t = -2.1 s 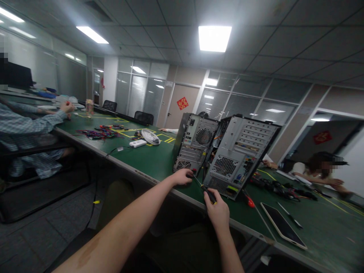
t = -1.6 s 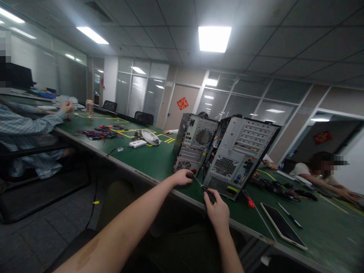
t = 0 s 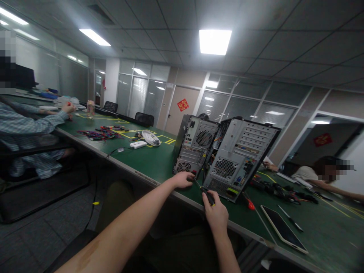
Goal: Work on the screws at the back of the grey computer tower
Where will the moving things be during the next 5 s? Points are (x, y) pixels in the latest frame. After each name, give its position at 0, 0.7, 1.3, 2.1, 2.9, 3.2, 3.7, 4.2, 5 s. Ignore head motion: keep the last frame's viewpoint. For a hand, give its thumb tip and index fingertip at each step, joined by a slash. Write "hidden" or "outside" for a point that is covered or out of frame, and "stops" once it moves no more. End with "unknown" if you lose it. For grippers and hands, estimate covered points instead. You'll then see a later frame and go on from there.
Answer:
black and yellow screwdriver: (204, 191) (202, 191) (200, 190) (199, 191) (198, 191) (197, 190) (194, 189) stops
left hand: (191, 185)/(196, 177) (191, 185)/(196, 177) (190, 181)/(195, 176) (177, 172)/(175, 161) (176, 170)/(174, 163) (176, 170)/(175, 163) stops
right hand: (204, 194)/(206, 194) (202, 194)/(204, 194) (201, 193)/(202, 193) (200, 195)/(201, 192) (198, 194)/(198, 192) (198, 194)/(197, 191) (195, 194)/(194, 191) stops

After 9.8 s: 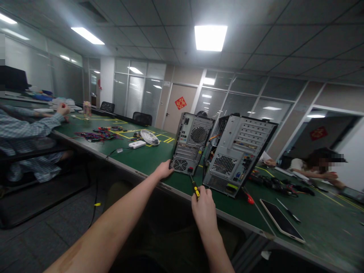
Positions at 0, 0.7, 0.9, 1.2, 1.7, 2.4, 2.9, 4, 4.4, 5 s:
right hand: (196, 194)/(196, 191) (193, 199)/(193, 192) (192, 202)/(193, 194) (192, 202)/(192, 195) (192, 202)/(192, 195) (195, 201)/(196, 195) (193, 202)/(193, 195) stops

